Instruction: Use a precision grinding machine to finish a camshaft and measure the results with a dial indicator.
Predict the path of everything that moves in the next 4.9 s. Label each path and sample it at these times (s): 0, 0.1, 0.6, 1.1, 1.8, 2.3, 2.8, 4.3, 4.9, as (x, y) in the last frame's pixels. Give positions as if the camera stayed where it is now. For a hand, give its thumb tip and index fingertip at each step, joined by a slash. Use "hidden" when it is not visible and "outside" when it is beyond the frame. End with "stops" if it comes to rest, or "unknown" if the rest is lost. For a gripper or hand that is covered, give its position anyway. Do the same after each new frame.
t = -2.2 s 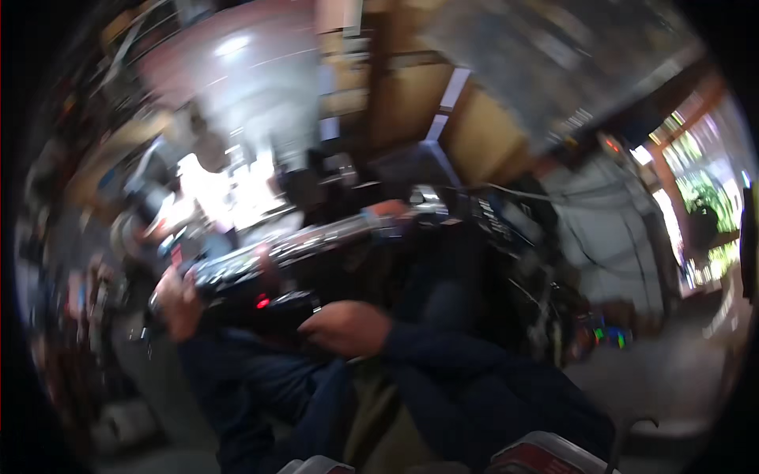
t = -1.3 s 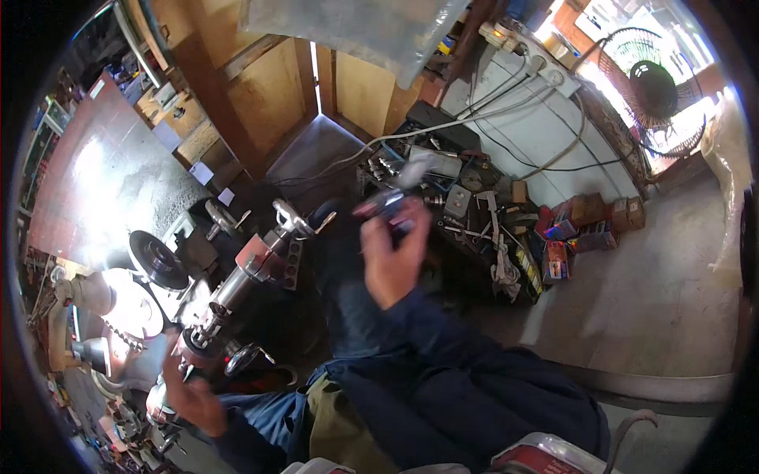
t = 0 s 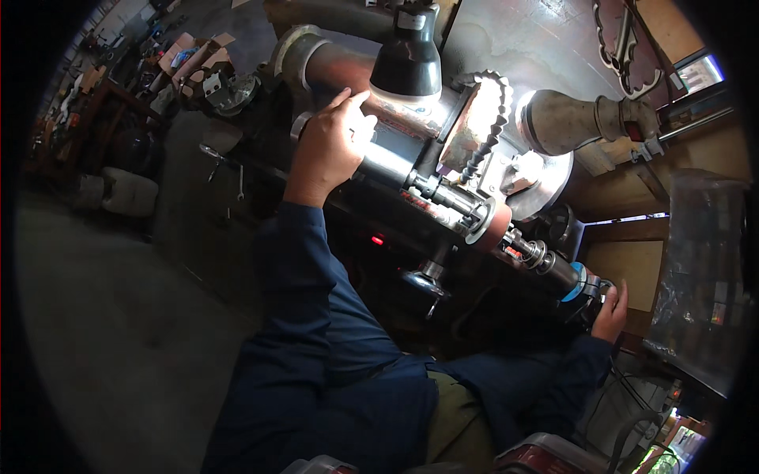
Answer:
steel camshaft in its spindle fixture: (453, 199) (456, 198) (458, 200) (444, 197) (462, 194) (472, 192) (490, 187) (440, 198) (441, 199)
left hand: (369, 120)/(360, 95) (372, 115)/(362, 88) (380, 110)/(368, 87) (367, 114)/(359, 109) (327, 118)/(323, 117) (358, 111)/(349, 111) (366, 97)/(353, 97) (405, 195)/(419, 186) (405, 194)/(420, 187)
right hand: (618, 292)/(625, 283) (615, 288)/(619, 281) (616, 287)/(619, 280) (613, 292)/(617, 283) (610, 308)/(614, 297) (611, 313)/(614, 300) (611, 307)/(617, 298) (524, 244)/(525, 247) (523, 250)/(522, 253)

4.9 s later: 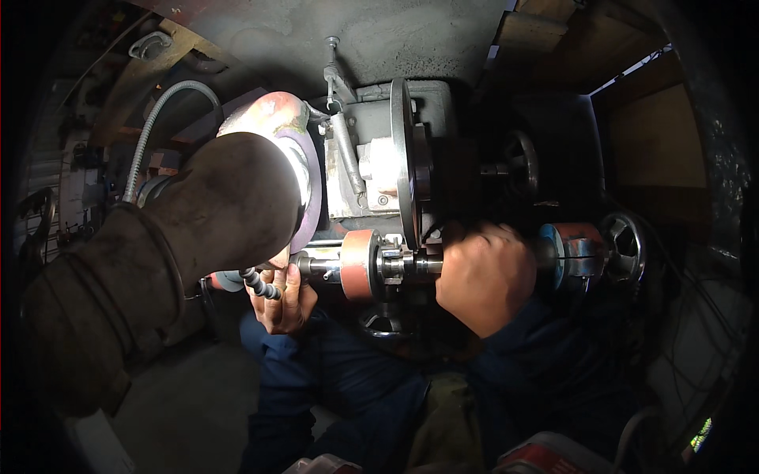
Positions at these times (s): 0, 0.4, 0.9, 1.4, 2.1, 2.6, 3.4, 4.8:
steel camshaft in its spindle fixture: (317, 267) (315, 266) (310, 271) (308, 270) (313, 266) (314, 266) (310, 271) (347, 250)
left hand: (291, 277)/(292, 268) (292, 272)/(291, 264) (294, 276)/(292, 267) (296, 270)/(291, 270) (293, 267)/(290, 267) (292, 267)/(291, 267) (293, 275)/(284, 275) (323, 304)/(300, 288)
right hand: (456, 259)/(458, 261) (457, 263)/(455, 243) (448, 252)/(454, 252) (442, 257)/(451, 261) (448, 254)/(456, 259) (455, 263)/(458, 257) (447, 260)/(453, 263) (624, 334)/(635, 337)

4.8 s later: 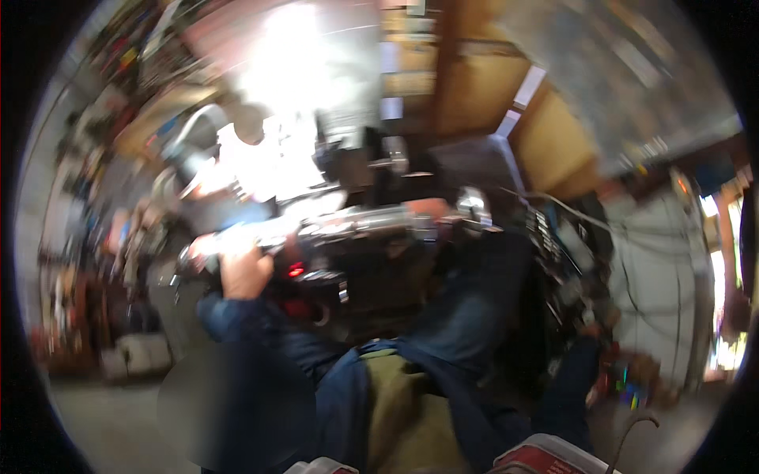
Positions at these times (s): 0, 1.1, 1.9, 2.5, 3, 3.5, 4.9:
dial indicator on red-armed magnetic stand: hidden (336, 181) (259, 205) stops
chrome spindle handwheel: (474, 209) (474, 209) (474, 209) (474, 209) (474, 209) hidden (513, 210)
steel camshaft in its spindle fixture: (291, 228) (222, 250) (222, 250) (222, 250) (222, 250) (222, 250) (280, 243)
left hand: (269, 255)/(255, 241) (280, 245)/(262, 210) (218, 252)/(217, 235) (217, 250)/(220, 242) (221, 251)/(208, 234) (224, 255)/(215, 233) (183, 233)/(188, 234)
right hand: (574, 316)/(591, 319) (284, 214)/(282, 190) (248, 231)/(254, 214) (250, 232)/(260, 212) (251, 234)/(260, 220) (387, 173)/(391, 142) (504, 196)/(504, 193)

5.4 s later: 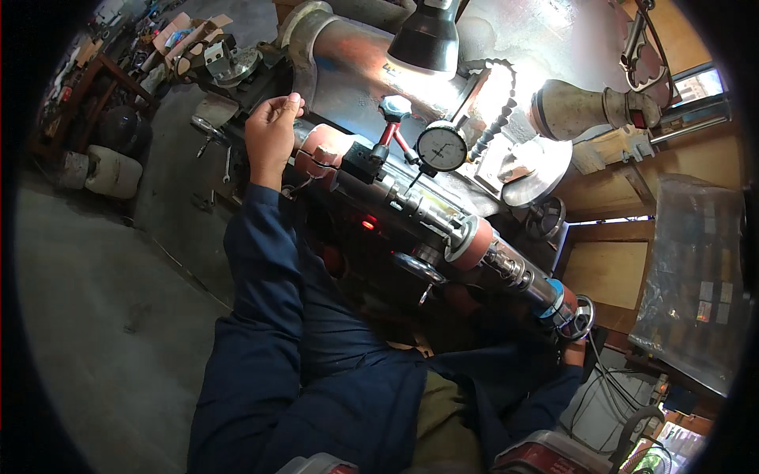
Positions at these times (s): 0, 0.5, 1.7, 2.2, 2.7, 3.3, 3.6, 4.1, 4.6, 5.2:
dial indicator on red-armed magnetic stand: (421, 149) (421, 149) (406, 134) (419, 146) (404, 140) (401, 136) (397, 135) (396, 137) (399, 140) (395, 144)
right hand: (566, 328)/(566, 328) (599, 316)/(591, 316) (425, 178)/(460, 151) (443, 192)/(482, 143) (435, 182)/(475, 135) (435, 179)/(469, 136) (436, 177)/(470, 140) (437, 177)/(468, 144) (450, 177)/(471, 146) (455, 187)/(478, 146)

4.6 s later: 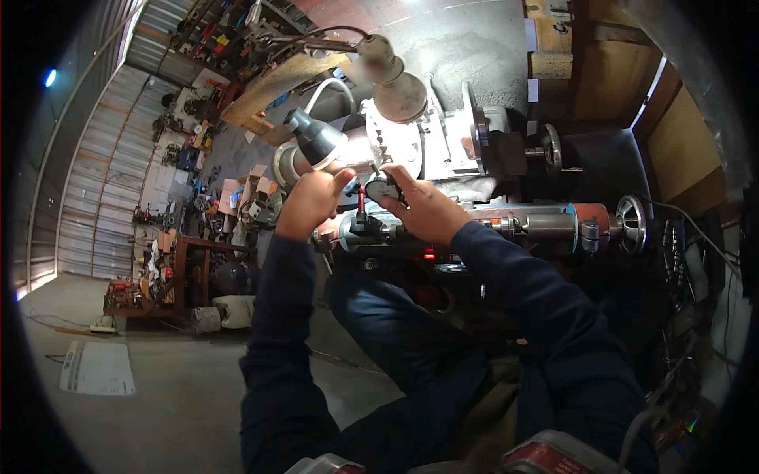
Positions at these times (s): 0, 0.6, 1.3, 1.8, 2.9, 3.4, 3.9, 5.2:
dial indicator on red-armed magnetic stand: (375, 194) (373, 198) (370, 196) (371, 191) (384, 185) (401, 183) stops
left hand: (356, 177)/(348, 188) (377, 217)/(356, 195) (363, 235)/(373, 211) (355, 229)/(350, 215) (374, 205)/(362, 169) (382, 174)/(365, 180) (383, 170)/(367, 178) (382, 166)/(380, 165)
right hand: (384, 203)/(386, 173) (383, 208)/(381, 172) (380, 207)/(375, 170) (382, 200)/(381, 166) (396, 193)/(400, 167) (404, 188)/(409, 165) (406, 190)/(413, 169) (408, 191)/(415, 168)

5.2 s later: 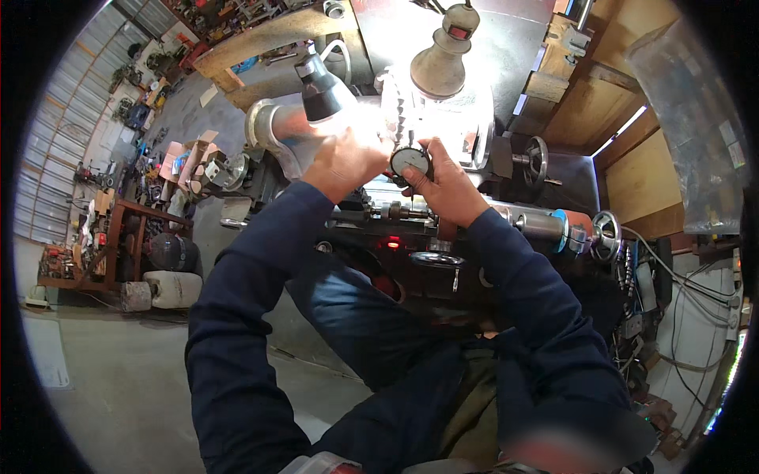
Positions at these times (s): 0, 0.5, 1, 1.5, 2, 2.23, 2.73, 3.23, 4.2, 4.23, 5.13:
dial indicator on red-armed magnetic stand: (404, 165) (397, 166) (392, 168) (386, 167) (386, 165) (388, 168) (389, 168) (394, 168) (400, 169) (401, 168) (407, 167)
left hand: (387, 139)/(381, 138) (382, 144)/(378, 143) (381, 149)/(372, 148) (374, 148)/(368, 146) (384, 144)/(372, 148) (382, 148)/(371, 148) (383, 143)/(370, 146) (386, 150)/(375, 151) (359, 210)/(349, 184) (359, 208)/(348, 184) (279, 190)/(285, 186)
right hand: (408, 170)/(417, 149) (406, 170)/(416, 148) (404, 172)/(414, 150) (401, 172)/(411, 151) (401, 172)/(411, 150) (402, 173)/(412, 151) (402, 173)/(411, 150) (405, 173)/(411, 150) (428, 185)/(438, 152) (443, 190)/(455, 150) (607, 248)/(605, 241)

